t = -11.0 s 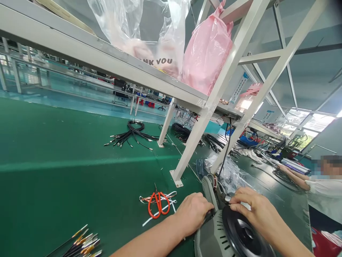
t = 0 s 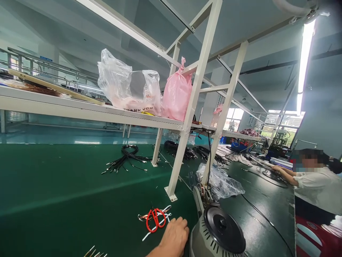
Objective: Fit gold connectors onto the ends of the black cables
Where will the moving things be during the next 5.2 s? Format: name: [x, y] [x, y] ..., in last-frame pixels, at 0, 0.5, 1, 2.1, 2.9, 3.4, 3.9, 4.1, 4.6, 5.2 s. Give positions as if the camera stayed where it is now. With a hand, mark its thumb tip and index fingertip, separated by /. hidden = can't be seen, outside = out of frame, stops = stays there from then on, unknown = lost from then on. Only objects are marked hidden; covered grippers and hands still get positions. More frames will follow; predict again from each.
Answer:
left hand: [183, 239]/[184, 239] [183, 243]/[184, 246] [181, 236]/[187, 233] [190, 207]/[199, 201] [201, 211]/[207, 203] [202, 209]/[207, 203] [202, 208]/[207, 204] [202, 208]/[207, 203] [199, 210]/[207, 203] [198, 209]/[207, 200]

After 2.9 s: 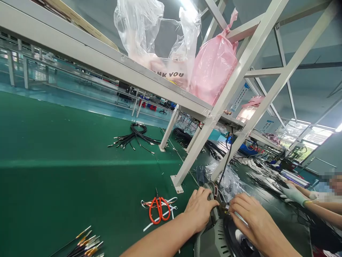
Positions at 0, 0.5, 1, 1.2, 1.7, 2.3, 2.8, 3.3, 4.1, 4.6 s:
right hand: [232, 210]/[231, 218] [231, 209]/[231, 215] [233, 208]/[233, 215] [234, 209]/[234, 215] [236, 211]/[234, 219] [237, 209]/[233, 213] [237, 210]/[233, 217] [237, 212]/[232, 218] [240, 213]/[235, 218] [247, 217]/[241, 221]

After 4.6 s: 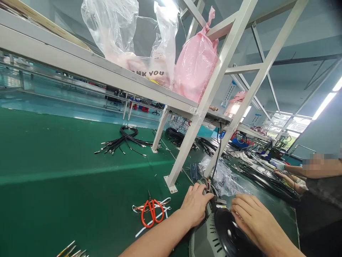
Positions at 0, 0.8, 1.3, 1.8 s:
left hand: [202, 208]/[214, 197] [199, 206]/[214, 197] [193, 205]/[210, 197] [175, 209]/[191, 201]
right hand: [236, 209]/[231, 214] [232, 209]/[229, 217] [237, 215]/[230, 213] [239, 236]/[227, 217]

